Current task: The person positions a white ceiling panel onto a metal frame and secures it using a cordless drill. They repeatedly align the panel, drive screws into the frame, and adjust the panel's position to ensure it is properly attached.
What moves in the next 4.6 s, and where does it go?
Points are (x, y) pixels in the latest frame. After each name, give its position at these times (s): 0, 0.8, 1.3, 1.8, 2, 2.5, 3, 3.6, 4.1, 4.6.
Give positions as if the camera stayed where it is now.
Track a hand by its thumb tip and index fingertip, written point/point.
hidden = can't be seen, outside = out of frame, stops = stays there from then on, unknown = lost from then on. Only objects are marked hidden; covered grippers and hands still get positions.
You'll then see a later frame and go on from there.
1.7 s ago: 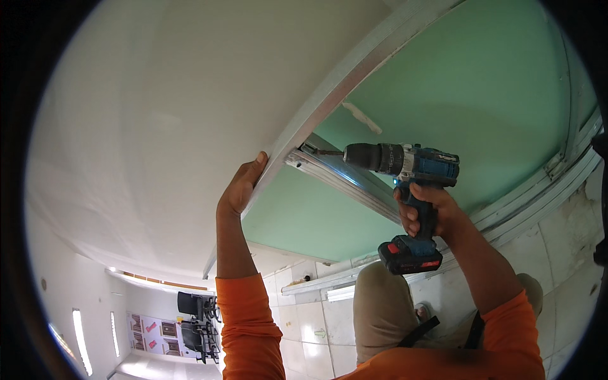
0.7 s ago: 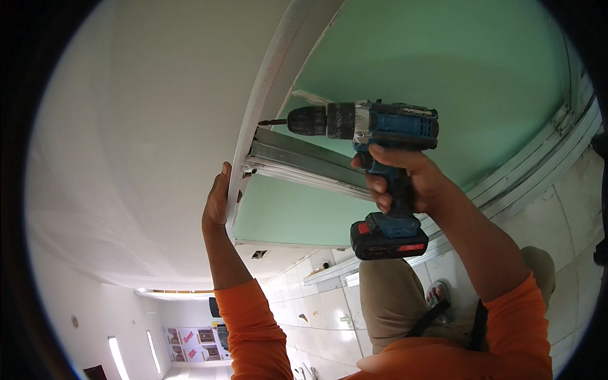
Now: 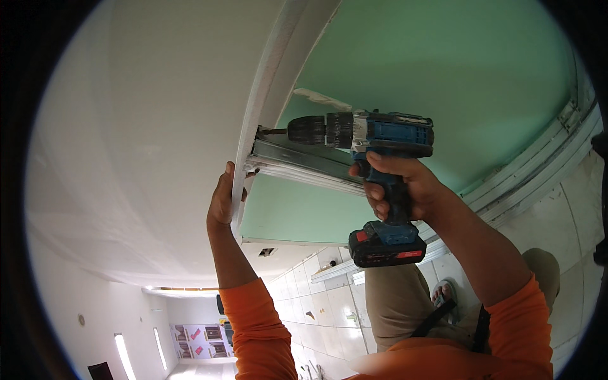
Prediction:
blue and black cordless drill: (375, 147) (374, 147) (373, 148) (374, 147) (374, 147) (373, 147) (376, 143) (384, 137) (402, 138) (494, 180)
left hand: (225, 166)/(243, 163) (226, 166)/(243, 165) (228, 164)/(247, 166) (228, 164)/(247, 164) (228, 163)/(247, 165) (228, 166)/(246, 165) (227, 169)/(247, 173) (228, 167)/(250, 175) (236, 160)/(258, 176) (239, 154)/(267, 157)
right hand: (372, 153)/(355, 173) (372, 154)/(355, 173) (372, 152)/(355, 173) (374, 152)/(355, 172) (374, 151)/(355, 171) (374, 149)/(356, 172) (376, 148)/(365, 170) (389, 141)/(374, 165) (407, 137)/(389, 159) (491, 189)/(474, 193)

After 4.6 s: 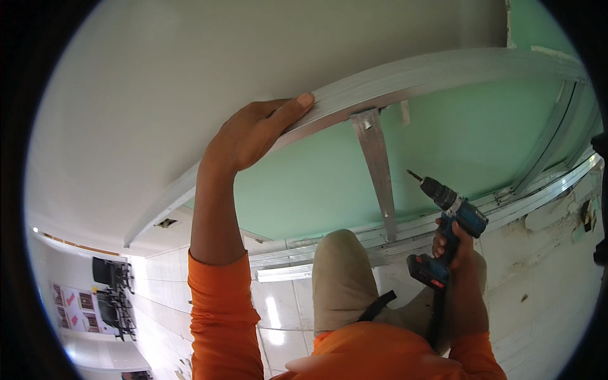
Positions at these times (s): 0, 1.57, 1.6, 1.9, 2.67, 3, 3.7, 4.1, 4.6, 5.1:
blue and black cordless drill: (459, 217) (445, 232) (446, 232) (444, 231) (450, 231) (453, 229) (456, 230) (454, 234) (444, 243) (450, 251)
left hand: (309, 95)/(294, 115) (319, 101)/(300, 104) (319, 102)/(300, 104) unknown
right hand: (457, 222)/(438, 221) (433, 246)/(416, 213) (434, 244)/(416, 212) (431, 243)/(413, 209) (424, 236)/(425, 209) (427, 237)/(424, 215) (432, 239)/(426, 217) (433, 243)/(425, 224) (418, 251)/(424, 243) (424, 255)/(436, 233)

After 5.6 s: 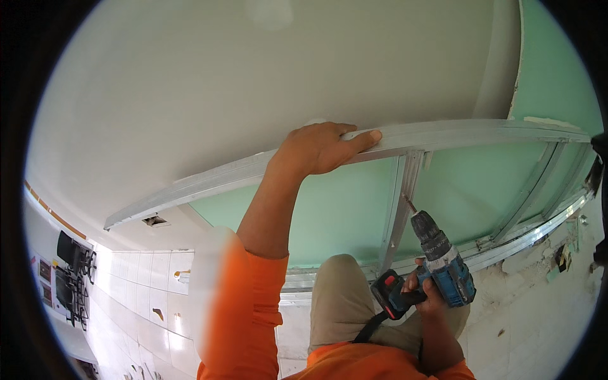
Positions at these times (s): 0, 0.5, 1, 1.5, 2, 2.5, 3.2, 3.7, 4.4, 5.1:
blue and black cordless drill: (441, 270) (416, 250) (386, 242) (394, 242) (378, 245) (366, 233) (369, 219) (371, 213) stops
left hand: (378, 137)/(346, 134) (363, 136)/(339, 134) (376, 134)/(343, 128) (399, 167)/(371, 120) (365, 182)/(354, 125) (378, 150)/(347, 130) (381, 157)/(345, 136) (385, 162)/(352, 133) (383, 159)/(352, 132) (385, 167)/(359, 131)
right hand: (426, 284)/(416, 260) (405, 269)/(388, 247) (369, 256)/(363, 234) (373, 252)/(368, 222) (368, 243)/(353, 221) (368, 243)/(351, 234) (373, 226)/(358, 221) (375, 221)/(362, 218) stops

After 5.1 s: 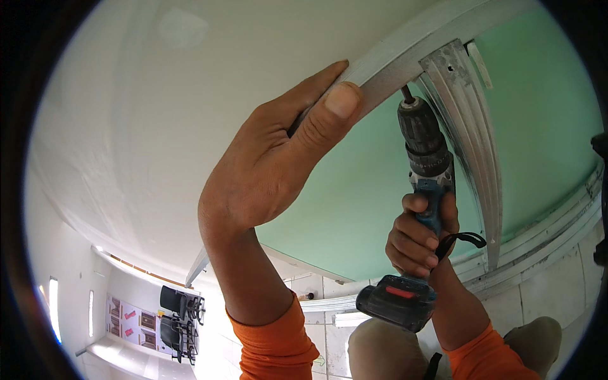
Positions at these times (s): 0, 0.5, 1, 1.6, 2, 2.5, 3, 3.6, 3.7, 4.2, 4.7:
blue and black cordless drill: (429, 184) (431, 188) (431, 187) (431, 187) (429, 188) (429, 192) (428, 200) (434, 206) (435, 204) stops
left hand: (341, 80)/(335, 73) (338, 82)/(328, 83) (339, 81)/(330, 83) (343, 79)/(330, 78) (350, 81)/(332, 75) (343, 80)/(334, 78) (350, 85)/(324, 82) (345, 83)/(325, 77) stops
right hand: (449, 196)/(422, 200) (447, 199)/(418, 203) (448, 200)/(420, 204) (450, 198)/(424, 207) (449, 198)/(426, 210) (447, 201)/(423, 212) (443, 207)/(419, 212) (453, 217)/(419, 220) (455, 215)/(423, 218) (456, 213)/(422, 218) (452, 210)/(421, 218)

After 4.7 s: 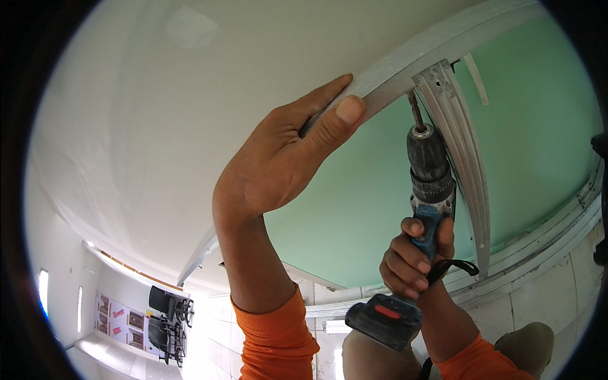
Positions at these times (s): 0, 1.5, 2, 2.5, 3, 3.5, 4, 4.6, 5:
blue and black cordless drill: (430, 211) (429, 215) (431, 221) (403, 235) (372, 264) (409, 284) (507, 286) (549, 300) (530, 318)
left hand: (365, 104)/(336, 90) (365, 108)/(334, 94) (365, 106)/(335, 94) (385, 136)/(346, 88) (391, 134)/(351, 87) (390, 139)/(356, 90) (412, 117)/(371, 72) (369, 129)/(329, 84) (343, 139)/(310, 90)
right hand: (447, 220)/(419, 227) (448, 224)/(423, 236) (448, 227)/(421, 233) (418, 239)/(384, 237) (370, 262)/(378, 238) (415, 308)/(414, 289) (505, 309)/(508, 293) (544, 319)/(556, 296) (527, 336)/(543, 312)

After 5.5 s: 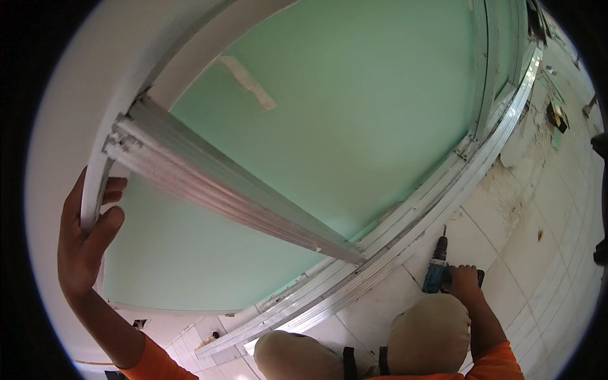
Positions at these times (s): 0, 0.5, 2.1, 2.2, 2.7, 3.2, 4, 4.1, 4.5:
short silver metal stud: (237, 195) (263, 194) (326, 169) (384, 167) (500, 181) (457, 246) (518, 203) (523, 201) (529, 200)
left hand: (116, 216)/(100, 163) (129, 216)/(121, 174) (112, 228)/(121, 175) (114, 222)/(119, 174) (124, 245)/(122, 167) (127, 255)/(121, 175) (128, 227)/(112, 170) (127, 228)/(113, 171) (104, 251)/(88, 198)
right hand: (446, 286)/(451, 264) (327, 272)/(325, 211) (343, 230)/(351, 208) (373, 211)/(383, 194) (473, 180)/(475, 179) (458, 227)/(455, 230) (512, 193)/(520, 195) (501, 194)/(507, 194) (482, 178)/(484, 177)

